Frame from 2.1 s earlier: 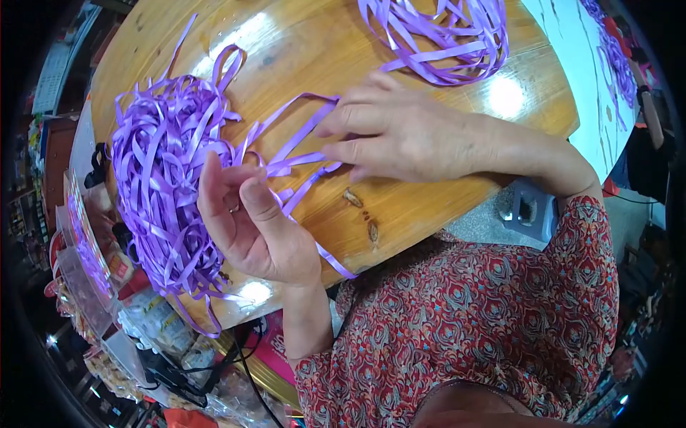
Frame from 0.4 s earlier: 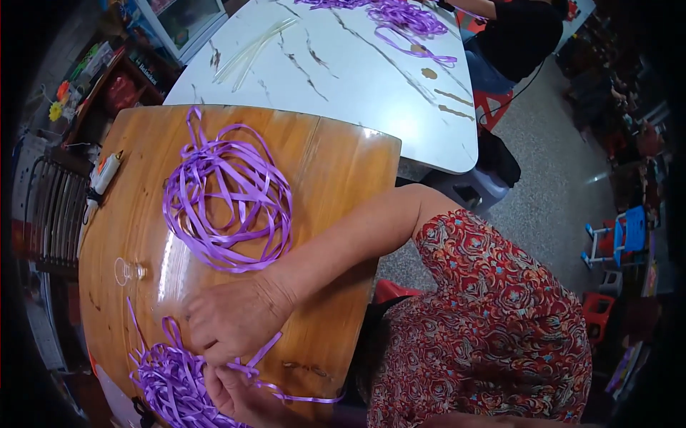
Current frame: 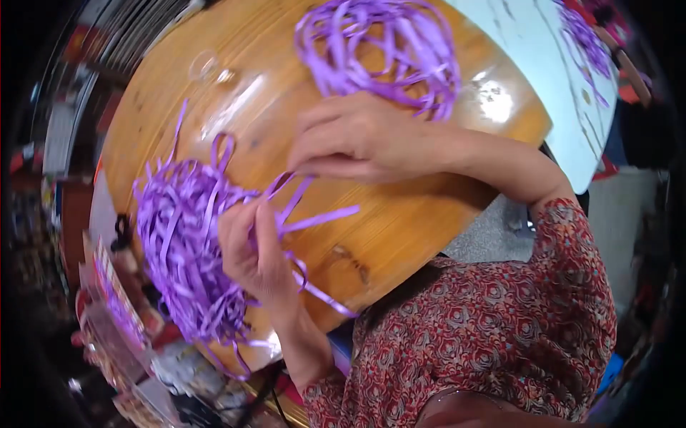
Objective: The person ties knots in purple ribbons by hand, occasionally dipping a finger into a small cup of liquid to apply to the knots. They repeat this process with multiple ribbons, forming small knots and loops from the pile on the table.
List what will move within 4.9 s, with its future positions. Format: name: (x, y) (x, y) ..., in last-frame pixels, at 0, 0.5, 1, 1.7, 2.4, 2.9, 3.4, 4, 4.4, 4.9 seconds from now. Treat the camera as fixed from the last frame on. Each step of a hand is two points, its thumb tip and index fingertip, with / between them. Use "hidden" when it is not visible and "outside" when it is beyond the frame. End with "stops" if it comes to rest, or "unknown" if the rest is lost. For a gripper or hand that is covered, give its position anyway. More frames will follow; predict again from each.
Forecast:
purple satin ribbon: (274, 193) (303, 198) (317, 175) (299, 186) (286, 184) (288, 186) (294, 200) (301, 202) (293, 196) (294, 198)
left hand: (255, 207)/(262, 212) (280, 202)/(270, 188) (311, 191)/(311, 192) (295, 198)/(293, 197) (292, 197)/(284, 187) (292, 194)/(282, 187) (288, 206)/(285, 198) (296, 196)/(298, 187) (293, 198)/(293, 195) (293, 207)/(287, 200)
right hand: (311, 173)/(304, 169) (326, 182)/(311, 189) (331, 161)/(313, 163) (330, 166)/(308, 168) (314, 188)/(287, 188) (312, 189)/(288, 184) (312, 209)/(288, 199) (322, 199)/(307, 193) (309, 194)/(304, 182) (305, 194)/(306, 195)

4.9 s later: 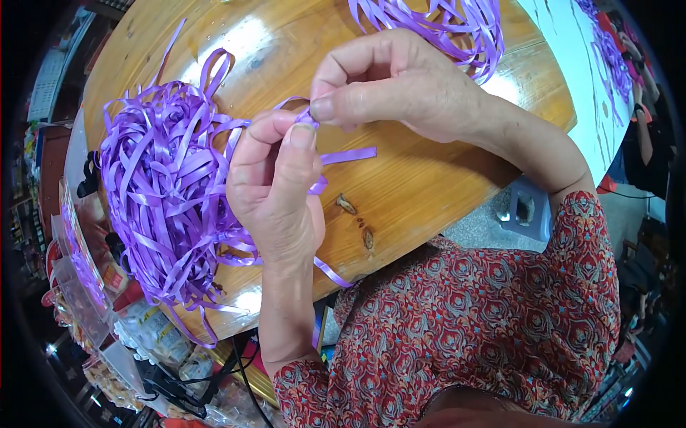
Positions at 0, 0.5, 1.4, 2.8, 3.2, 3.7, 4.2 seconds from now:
purple satin ribbon: (307, 119) (296, 122) (304, 123) (318, 132) (315, 126) (313, 130) (300, 133)
left hand: (301, 131)/(294, 122) (287, 138)/(286, 124) (303, 135)/(303, 124) (311, 144)/(304, 129) (306, 144)/(302, 130) (309, 137)/(304, 131) (280, 141)/(279, 136)
right hand: (326, 113)/(324, 117) (324, 122)/(317, 107) (334, 129)/(333, 122) (339, 132)/(335, 119) (339, 121)/(323, 104) (341, 127)/(331, 116) (345, 109)/(311, 63)

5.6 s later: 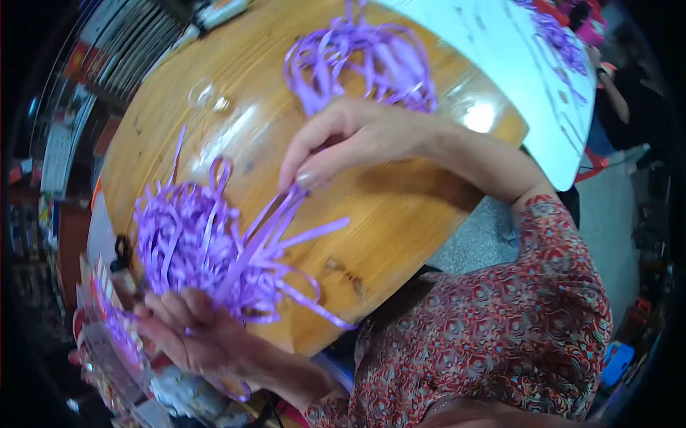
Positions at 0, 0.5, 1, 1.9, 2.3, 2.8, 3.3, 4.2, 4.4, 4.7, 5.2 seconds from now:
purple satin ribbon: (255, 244) (294, 234) (244, 194) (274, 204) (291, 207) (222, 209) (227, 206) (226, 208) (226, 205) (227, 209) (246, 198)
left hand: (132, 329)/(156, 329) (240, 241)/(227, 223) (188, 268)/(180, 266) (261, 227)/(272, 212) (289, 217)/(296, 207) (219, 225)/(220, 216) (223, 222)/(224, 214) (222, 224)/(224, 214) (221, 223)/(223, 213) (217, 225)/(218, 215) (209, 218)/(183, 211)
right hand: (300, 187)/(287, 195) (286, 230)/(275, 224) (267, 182)/(268, 173) (299, 193)/(283, 187) (319, 210)/(300, 201) (229, 75)/(231, 72) (208, 87)/(221, 78) (208, 79)/(220, 64) (189, 145)/(188, 145) (252, 193)/(233, 193) (279, 164)/(269, 157)

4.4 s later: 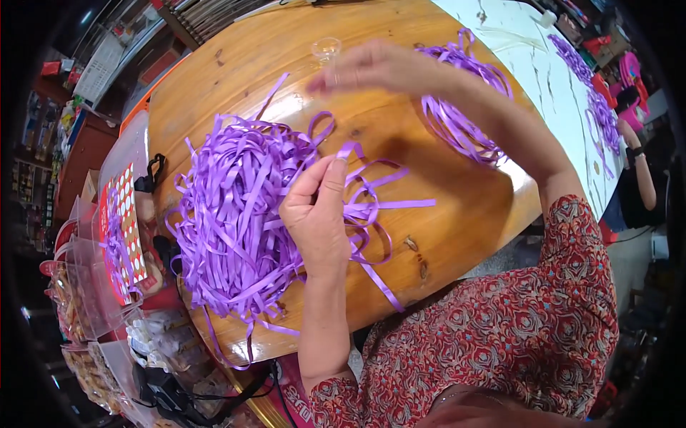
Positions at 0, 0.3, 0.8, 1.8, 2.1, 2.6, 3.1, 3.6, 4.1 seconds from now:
purple satin ribbon: (346, 151) (350, 153) (359, 154) (391, 179) (384, 159) (382, 158) (388, 163) (398, 173) (396, 170)
left hand: (336, 164)/(336, 158) (331, 164)/(332, 157) (320, 157)/(300, 139) (374, 167)/(372, 161) (378, 167)/(377, 162) (381, 171)/(376, 161) (384, 171)/(380, 167) (392, 182)/(389, 173) (397, 174)/(398, 168)
right hand: (331, 86)/(317, 87) (384, 148)/(364, 142) (398, 137)/(393, 129) (408, 180)/(396, 178) (405, 167)/(388, 158) (404, 168)/(393, 157) (401, 171)/(394, 155) (416, 181)/(396, 169) (417, 171)/(409, 162)

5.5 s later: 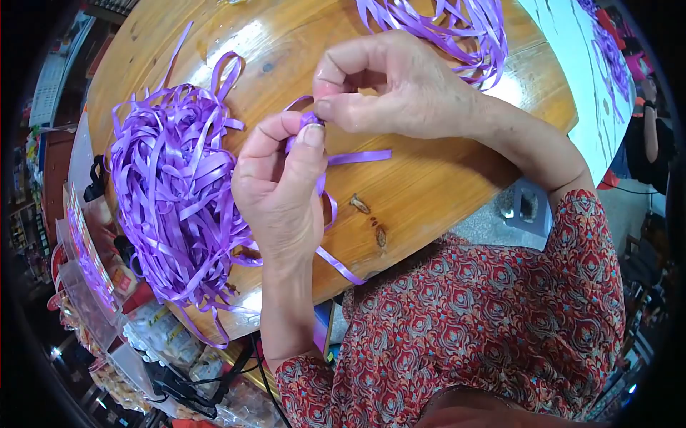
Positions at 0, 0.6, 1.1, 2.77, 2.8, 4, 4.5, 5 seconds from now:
purple satin ribbon: (310, 120) (299, 128) (300, 132) (304, 133) (304, 133) (318, 157) (300, 132) (274, 56)
left hand: (316, 131)/(305, 121) (298, 139)/(296, 124) (291, 141)/(292, 129) (294, 141)/(304, 122) (295, 142)/(305, 123) (303, 139)/(307, 119) (287, 145)/(283, 134) (226, 147)/(230, 133)
right hand: (331, 120)/(336, 112) (323, 123)/(322, 116) (332, 138)/(317, 126) (328, 133)/(308, 118) (328, 133)/(312, 120) (350, 150)/(304, 126) (355, 81)/(357, 74) outside

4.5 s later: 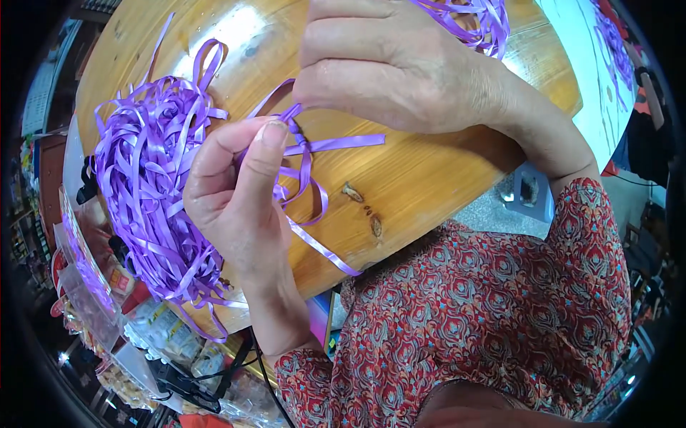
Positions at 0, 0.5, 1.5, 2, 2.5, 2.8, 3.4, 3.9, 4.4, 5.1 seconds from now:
purple satin ribbon: (287, 114) (256, 35) (301, 146) (301, 70) (341, 46) (345, 51) (279, 50) (351, 136) (313, 142) (280, 138)
left hand: (274, 129)/(270, 117) (211, 134)/(215, 120) (278, 135)/(286, 148) (169, 216)/(172, 215) (140, 255)/(147, 253) (150, 267)/(151, 264) (117, 273)/(117, 266) (183, 175)/(198, 147) (278, 150)/(288, 128) (294, 148)/(259, 123)

